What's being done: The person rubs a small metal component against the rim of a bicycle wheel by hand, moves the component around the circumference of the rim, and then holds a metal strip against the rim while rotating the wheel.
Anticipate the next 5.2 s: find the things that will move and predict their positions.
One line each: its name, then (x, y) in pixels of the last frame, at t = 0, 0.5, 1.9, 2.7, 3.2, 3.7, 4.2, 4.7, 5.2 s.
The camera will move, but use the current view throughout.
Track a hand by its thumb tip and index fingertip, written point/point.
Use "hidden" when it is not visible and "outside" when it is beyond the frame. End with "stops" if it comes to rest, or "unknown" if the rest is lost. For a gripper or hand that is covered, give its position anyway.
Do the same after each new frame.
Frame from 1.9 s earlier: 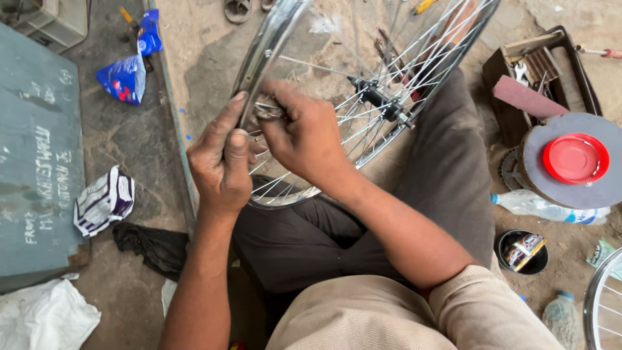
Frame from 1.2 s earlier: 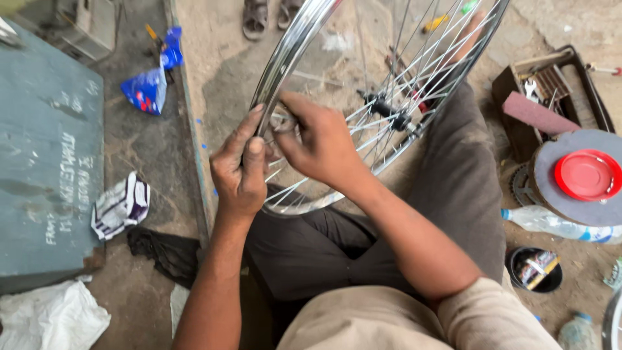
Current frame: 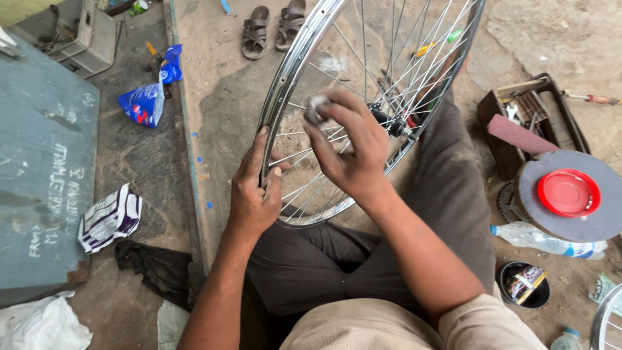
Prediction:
chrome spoked bicycle wheel with black hub: (379, 115) (381, 112) (383, 118) (384, 122) (386, 111) (384, 110) (390, 100) (391, 110) (384, 116)
small round metal spoke wrench: (317, 110) (279, 135) (298, 145) (278, 147) (280, 140) (285, 137) (311, 115) (356, 128) (308, 140)
left hand: (275, 169)/(263, 128) (271, 167)/(260, 129) (282, 174)/(278, 134) (265, 179)/(260, 138) (264, 173)/(259, 130) (271, 168)/(265, 126) (296, 172)/(272, 138) (292, 182)/(293, 132) (286, 180)/(287, 129)
right hand: (306, 125)/(325, 106) (286, 124)/(283, 136) (311, 158)/(308, 151) (288, 163)/(289, 143) (283, 149)/(279, 114) (281, 139)/(282, 125) (314, 121)/(309, 104) (370, 128)/(368, 114) (313, 148)/(306, 129)

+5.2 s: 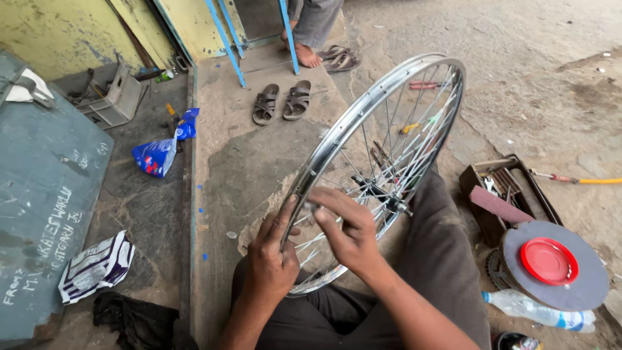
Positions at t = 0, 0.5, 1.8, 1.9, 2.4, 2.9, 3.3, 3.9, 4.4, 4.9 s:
chrome spoked bicycle wheel with black hub: (374, 190) (377, 188) (371, 195) (370, 195) (356, 189) (346, 193) (357, 189) (367, 187) (363, 190) (370, 192)
small round metal spoke wrench: (312, 205) (317, 205) (321, 208) (318, 209) (305, 213) (326, 227) (327, 225) (328, 222) (329, 220) (327, 230)
left hand: (285, 240)/(292, 194) (292, 236)/(300, 192) (298, 246)/(296, 200) (296, 249)/(278, 201) (318, 342)/(332, 313) (232, 330)/(239, 286) outside/(233, 312) (223, 264)/(212, 218) (313, 257)/(309, 218) (309, 258)/(305, 223)
right hand: (316, 212)/(311, 196) (317, 221)/(322, 194) (301, 225)/(312, 192) (299, 226)/(311, 194) (294, 230)/(300, 198) (309, 239)/(313, 205) (330, 227)/(337, 200) (333, 227)/(343, 199) (327, 233)/(329, 197) (311, 225)/(310, 213)

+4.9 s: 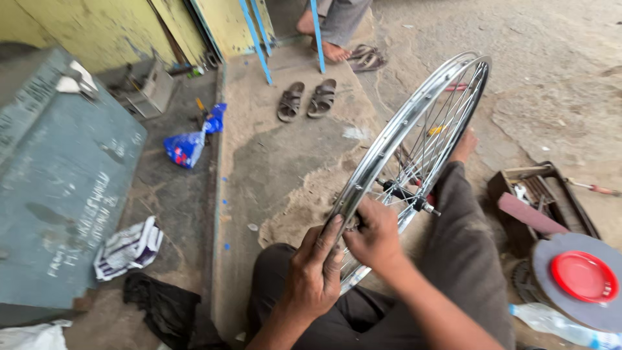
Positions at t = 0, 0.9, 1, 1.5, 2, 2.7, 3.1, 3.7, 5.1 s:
chrome spoked bicycle wheel with black hub: (400, 187) (405, 186) (408, 186) (409, 188) (417, 184) (418, 181) (406, 185) (408, 197) (403, 195)
small round metal spoke wrench: (354, 224) (339, 189) (348, 194) (334, 185) (340, 183) (364, 200) (359, 205) (370, 225) (371, 237)
left hand: (337, 247)/(335, 213) (324, 212)/(325, 180) (331, 214)/(332, 184) (316, 208)/(318, 181) (323, 207)/(321, 179) (351, 224)/(352, 194) (345, 232)/(341, 201) (273, 294)/(270, 259) (360, 282)/(357, 237)
right hand: (339, 217)/(339, 206) (331, 206)/(340, 176) (336, 184)/(348, 166) (325, 203)/(334, 170) (329, 196)/(345, 168) (353, 189)/(361, 177) (348, 223)/(345, 194) (357, 249)/(350, 217) (354, 248)/(358, 220)

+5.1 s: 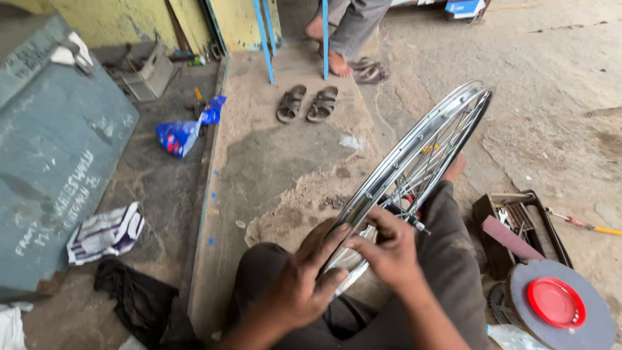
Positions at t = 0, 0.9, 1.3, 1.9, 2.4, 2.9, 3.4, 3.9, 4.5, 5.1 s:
chrome spoked bicycle wheel with black hub: (403, 194) (414, 187) (421, 185) (418, 186) (414, 174) (410, 179) (416, 188) stops
small round metal spoke wrench: (365, 233) (366, 208) (375, 211) (376, 217) (383, 192) (392, 164) (359, 185) (336, 168) (337, 165) (326, 164)
left hand: (353, 279)/(355, 233) (353, 236)/(353, 198) (360, 242)/(359, 203) (363, 242)/(364, 204) (353, 244)/(354, 208) (321, 235)/(345, 190) (328, 211)/(337, 174) (317, 190)/(319, 156) (309, 189)/(307, 155) (314, 188)/(312, 156)
right hand: (347, 243)/(354, 216) (348, 225)/(348, 204) (362, 212)/(374, 197) (358, 220)/(356, 207) (373, 192)/(379, 177) (398, 153)/(397, 143) (363, 191)/(366, 173) (330, 174)/(344, 141) (330, 190)/(343, 156) (323, 184)/(330, 150)

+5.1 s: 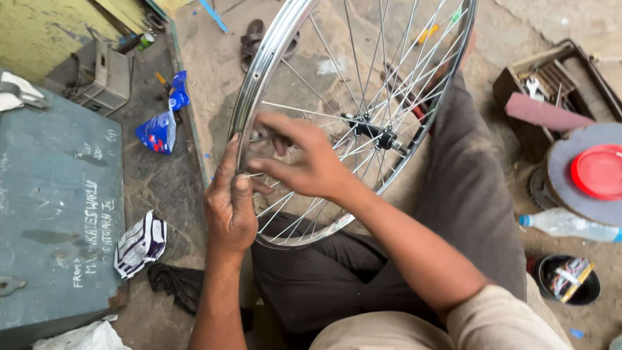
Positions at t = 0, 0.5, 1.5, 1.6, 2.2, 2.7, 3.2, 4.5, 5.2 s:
chrome spoked bicycle wheel with black hub: (369, 129) (370, 130) (358, 137) (343, 135) (338, 144) (349, 136) (352, 140) (367, 139) (361, 138)
small round metal spoke wrench: (258, 138) (292, 149) (290, 139) (301, 143) (253, 175) (265, 178) (260, 180) (270, 175) (268, 170)
left hand: (245, 174)/(237, 135) (273, 182)/(269, 145) (266, 224)/(252, 194) (265, 220)/(250, 190) (239, 197)/(238, 173) (244, 197)/(239, 174) (243, 199)/(239, 175) (248, 200)/(248, 173) (246, 190)/(244, 165)
right hand: (265, 161)/(254, 121) (284, 163)/(274, 123) (301, 143)/(290, 130) (306, 147)/(298, 134) (259, 180)/(256, 155) (269, 187)/(265, 144) (259, 202)/(252, 162) (271, 187)/(273, 146) (271, 183)/(271, 138)

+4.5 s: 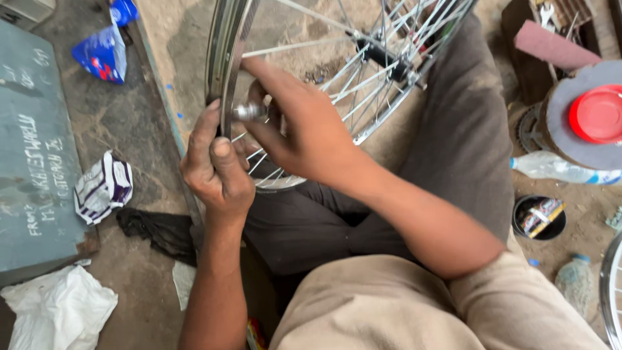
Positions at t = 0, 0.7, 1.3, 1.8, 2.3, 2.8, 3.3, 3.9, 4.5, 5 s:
chrome spoked bicycle wheel with black hub: (377, 54) (369, 52) (368, 57) (375, 48) (381, 55) (393, 53) (357, 90) (330, 98) (347, 84) (350, 60)
small round metal spoke wrench: (249, 112) (244, 104) (243, 105) (250, 99) (274, 74) (325, 51) (226, 120) (203, 98) (220, 91) (208, 96)
left hand: (223, 145)/(220, 109) (218, 134)/(213, 98) (218, 133)/(214, 97) (225, 132)/(219, 97) (267, 149)/(228, 110) (233, 152)/(209, 110) (226, 156)/(190, 129) (202, 142)/(168, 103) (215, 125)/(169, 93) (200, 128)/(176, 95)
right hand: (252, 127)/(247, 69) (250, 122)/(243, 58) (246, 121)/(233, 62) (258, 107)/(246, 53) (272, 103)/(275, 76) (312, 78)/(335, 50) (251, 143)/(240, 112) (208, 130)/(213, 84) (217, 114)/(214, 81) (209, 123)/(199, 69)

